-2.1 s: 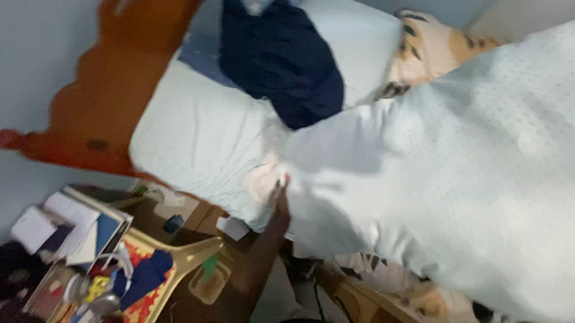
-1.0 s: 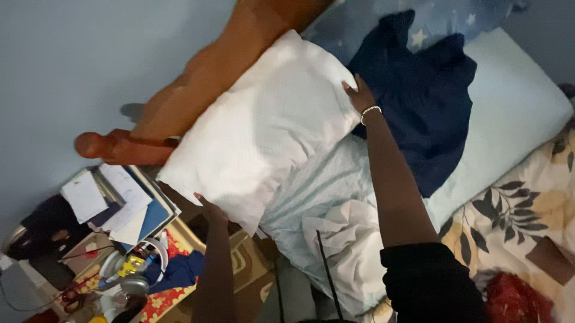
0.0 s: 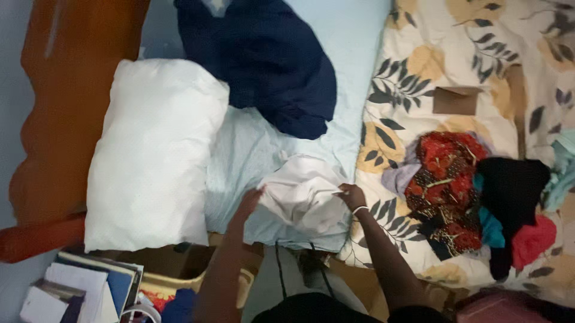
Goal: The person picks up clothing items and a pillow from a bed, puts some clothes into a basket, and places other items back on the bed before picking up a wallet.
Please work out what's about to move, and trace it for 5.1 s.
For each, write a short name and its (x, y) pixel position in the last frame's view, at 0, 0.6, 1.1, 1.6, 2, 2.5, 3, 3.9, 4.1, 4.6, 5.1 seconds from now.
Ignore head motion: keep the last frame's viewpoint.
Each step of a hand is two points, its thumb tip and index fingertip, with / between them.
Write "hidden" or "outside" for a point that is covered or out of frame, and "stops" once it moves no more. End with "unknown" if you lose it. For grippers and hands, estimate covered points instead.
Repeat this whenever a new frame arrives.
white pillowcase: (303, 193) (354, 188) (399, 207) (427, 202) (396, 202) (383, 188) (416, 248) outside outside outside outside
left hand: (267, 186)/(267, 191) (321, 142)/(321, 131) (338, 134)/(324, 108) (374, 129)/(354, 133) (434, 108)/(436, 101) (309, 123)/(330, 124) (378, 150)/(400, 166) outside outside outside outside
right hand: (330, 193)/(337, 185) (340, 169)/(350, 153) (410, 118)/(413, 112) (454, 115)/(448, 107) (367, 141)/(374, 127) (399, 144)/(387, 126) (406, 205)/(440, 175) outside outside outside outside

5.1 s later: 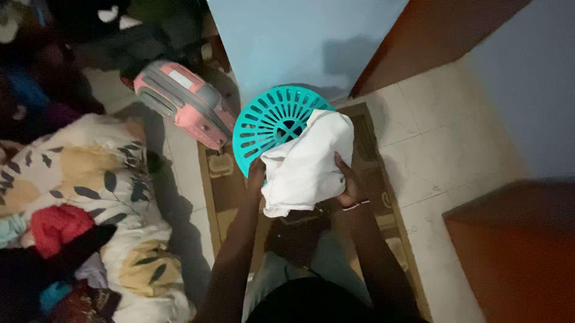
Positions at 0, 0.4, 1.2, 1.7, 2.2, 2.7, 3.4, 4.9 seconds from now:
white pillowcase: (307, 164) (352, 144) (366, 146) (367, 117) (315, 105) (285, 129) hidden hidden
teal laundry basket lid: (280, 126) (283, 137) (282, 139) (253, 165) (185, 230) (187, 251) (274, 151) (283, 144)
left hand: (262, 159)/(266, 156) (291, 138)/(283, 129) (294, 127)/(289, 123) (259, 153)/(248, 146) (192, 223)/(180, 229) (192, 244)/(184, 252) (272, 142)/(261, 142) (294, 129)/(286, 126)
right hand: (337, 158)/(327, 149) (380, 135)/(369, 135) (387, 136)/(378, 137) (388, 109)/(380, 103) (325, 96)/(321, 92) (301, 114)/(304, 106) (333, 137)/(335, 119) (327, 128)/(329, 120)

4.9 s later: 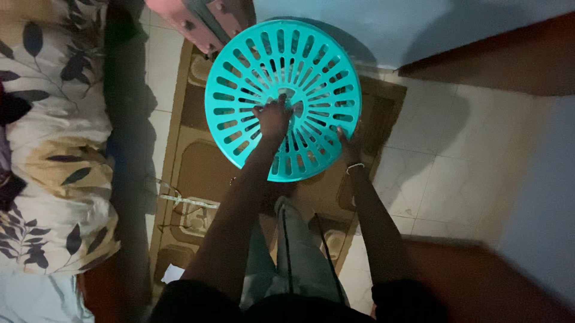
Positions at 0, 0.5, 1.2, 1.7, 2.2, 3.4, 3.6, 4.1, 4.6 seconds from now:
teal laundry basket lid: (283, 100) (284, 101) (289, 69) (289, 69) (289, 69) (289, 69) (289, 69) hidden hidden
red patterned cloth: (9, 187) (9, 187) (9, 187) (9, 187) (9, 187) (9, 187) (9, 187) outside (29, 255)
left hand: (292, 109)/(284, 98) (247, 147)/(236, 127) (87, 278)/(46, 274) outside outside outside outside outside outside
right hand: (338, 129)/(348, 116) (280, 132)/(296, 108) (103, 228)/(86, 201) (49, 304)/(24, 288) outside (5, 265)/outside (9, 259)/(4, 247) outside outside

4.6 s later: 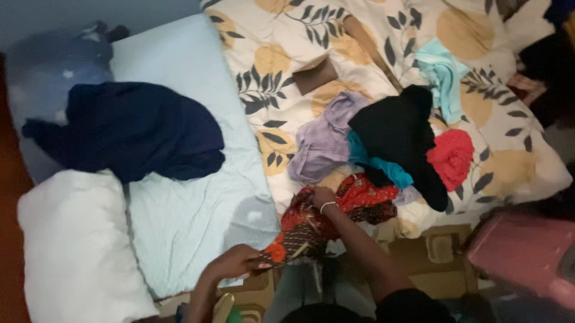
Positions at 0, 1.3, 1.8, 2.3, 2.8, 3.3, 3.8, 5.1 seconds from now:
red patterned cloth: (323, 215) (177, 171) (216, 156) (261, 183) (235, 200) (258, 198) (380, 174) (290, 131)
left hand: (267, 265)/(259, 270) outside (88, 209)/(87, 202) (241, 186)/(265, 175) (166, 210)/(164, 198) (174, 229)/(168, 222) (266, 302)/(266, 297) (109, 138)/(109, 135)
right hand: (307, 198)/(313, 192) (333, 71)/(331, 68) (379, 66)/(365, 53) (281, 199)/(273, 190) (269, 201)/(265, 185) (369, 125)/(357, 116) (548, 47)/(547, 42) outside

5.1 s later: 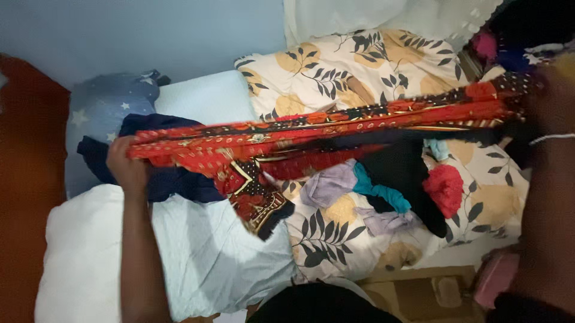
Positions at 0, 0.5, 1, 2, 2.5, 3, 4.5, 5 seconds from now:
red patterned cloth: (296, 144) (302, 153) (274, 186) (322, 205) (301, 194) (298, 201) (311, 181) (303, 178)
black and teal clothes: (391, 178) (391, 178) (391, 178) (391, 178) (375, 172) (376, 168) (233, 233) (224, 246)
left hand: (149, 145)/(148, 144) (143, 167)/(135, 160) (197, 158)/(224, 163) (297, 215)/(288, 195) (284, 197)/(272, 188) (280, 198)/(273, 193) (253, 208)/(262, 192) (251, 208)/(256, 193)
right hand: (527, 86)/(529, 80) (532, 88)/(538, 82) (328, 175)/(327, 167) (370, 184)/(370, 177) (384, 179)/(416, 162) (406, 162)/(410, 159) (369, 178)/(362, 175) (395, 183)/(424, 168)

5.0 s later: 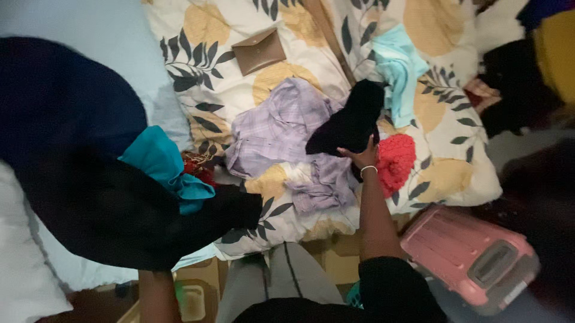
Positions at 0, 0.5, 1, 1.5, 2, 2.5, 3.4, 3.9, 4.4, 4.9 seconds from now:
red patterned cloth: (199, 166) (201, 154) (193, 166) (168, 187) (146, 205) (150, 215) (187, 271) stops
black and teal clothes: (139, 206) (131, 200) (145, 188) (193, 170) (244, 227) (240, 213) (209, 149) stops
lavender plaid shirt: (287, 133) (285, 127) (299, 136) (342, 115) (271, 154) (261, 155) (234, 88) stops
small black garment: (350, 121) (358, 117) (375, 117) (480, 64) (204, 160) (223, 151) hidden hidden hidden hidden
coral red knitted hat: (395, 162) (395, 162) (350, 162) (296, 161) (233, 161) (241, 155) (257, 143) stops
left hand: (114, 216)/(129, 188) (118, 206)/(132, 179) (119, 213)/(132, 188) (160, 197)/(163, 187) (212, 202)/(217, 201) (201, 211)/(191, 205) (310, 263)/(312, 243) outside outside outside
right hand: (338, 151)/(376, 132) (356, 151)/(374, 131) (386, 145)/(396, 133) (366, 122)/(374, 104) (233, 194)/(232, 173) (244, 180)/(255, 153) outside outside outside outside

